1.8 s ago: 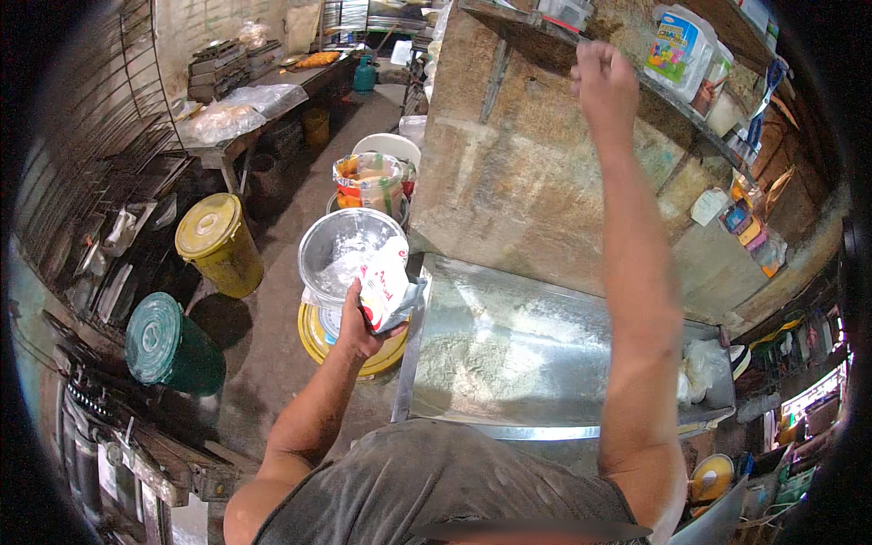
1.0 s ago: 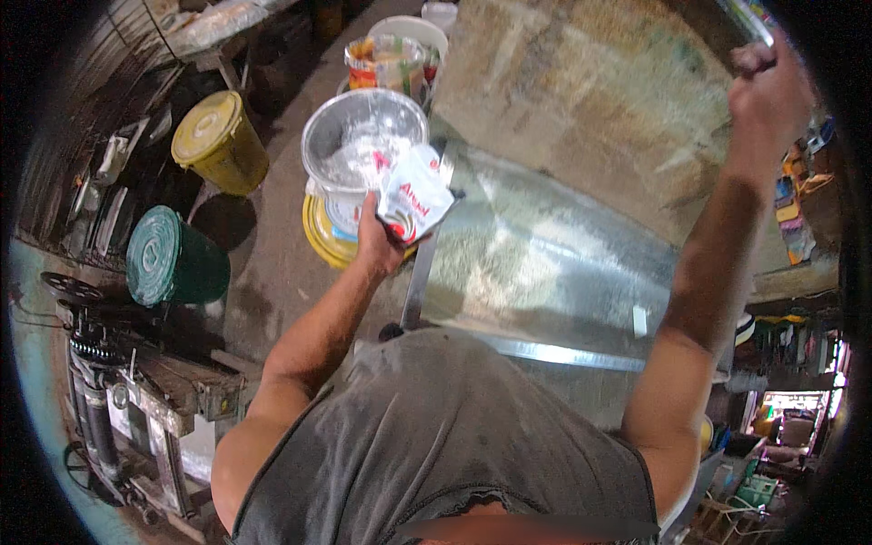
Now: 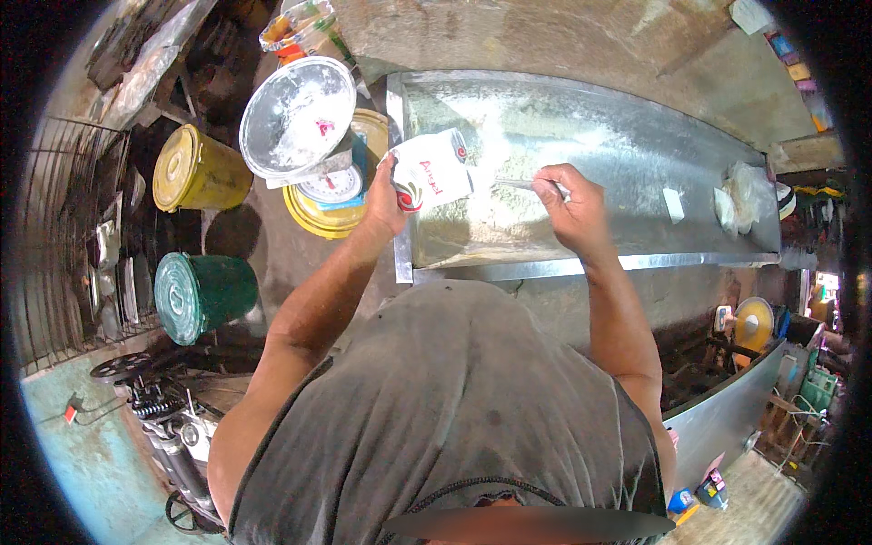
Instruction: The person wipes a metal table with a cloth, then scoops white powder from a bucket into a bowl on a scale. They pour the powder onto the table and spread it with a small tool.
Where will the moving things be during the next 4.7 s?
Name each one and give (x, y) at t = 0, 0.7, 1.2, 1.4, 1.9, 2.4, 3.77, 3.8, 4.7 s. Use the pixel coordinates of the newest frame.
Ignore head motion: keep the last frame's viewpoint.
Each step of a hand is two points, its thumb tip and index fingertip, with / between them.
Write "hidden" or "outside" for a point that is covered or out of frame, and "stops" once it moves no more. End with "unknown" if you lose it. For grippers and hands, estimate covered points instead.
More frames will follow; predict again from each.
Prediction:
white Angel yeast packet: (432, 172) (446, 180) (458, 165) (460, 165) (450, 160) (465, 175) (435, 168) (436, 168) (471, 176)
metal spoon: (512, 183) (491, 201) (514, 179) (513, 182) (504, 172) (507, 193) (531, 184) (530, 185) (512, 198)
left hand: (391, 154)/(410, 151) (407, 154)/(426, 154) (414, 148)/(426, 144) (409, 141)/(429, 141) (396, 133)/(427, 134) (416, 144)/(425, 145) (379, 150)/(393, 151) (382, 149)/(396, 150) (423, 147)/(431, 150)
right hand: (537, 181)/(538, 178) (505, 201)/(500, 197) (527, 171)/(513, 172) (513, 178)/(507, 179) (514, 175)/(508, 173) (513, 188)/(508, 190) (554, 181)/(547, 184) (554, 181)/(547, 184) (526, 191)/(523, 196)

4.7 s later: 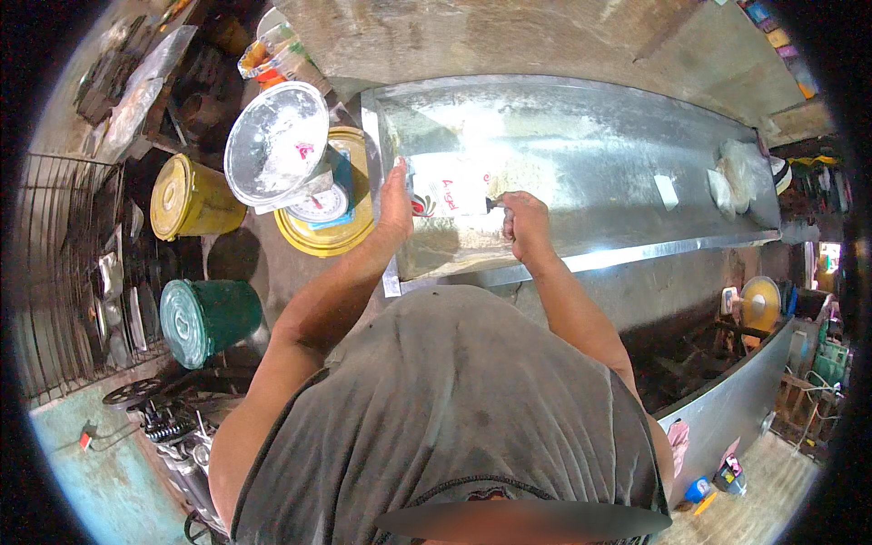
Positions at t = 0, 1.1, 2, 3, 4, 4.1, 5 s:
white Angel yeast packet: (450, 185) (414, 177) (440, 185) (396, 179) (453, 184) (455, 186) (405, 177)
metal spoon: (490, 203) (534, 177) (484, 200) (515, 177) (496, 202) (497, 203) (558, 149)
left hand: (398, 161)/(408, 163) (363, 164)/(380, 164) (389, 160)/(417, 160) (345, 173)/(366, 169) (405, 154)/(417, 156) (405, 156)/(417, 159) (356, 170)/(371, 169)
right hand: (504, 195)/(501, 200) (557, 180)/(552, 181) (495, 195)/(491, 198) (531, 177)/(528, 177) (495, 204)/(490, 207) (500, 203)/(497, 207) (569, 179)/(570, 171)

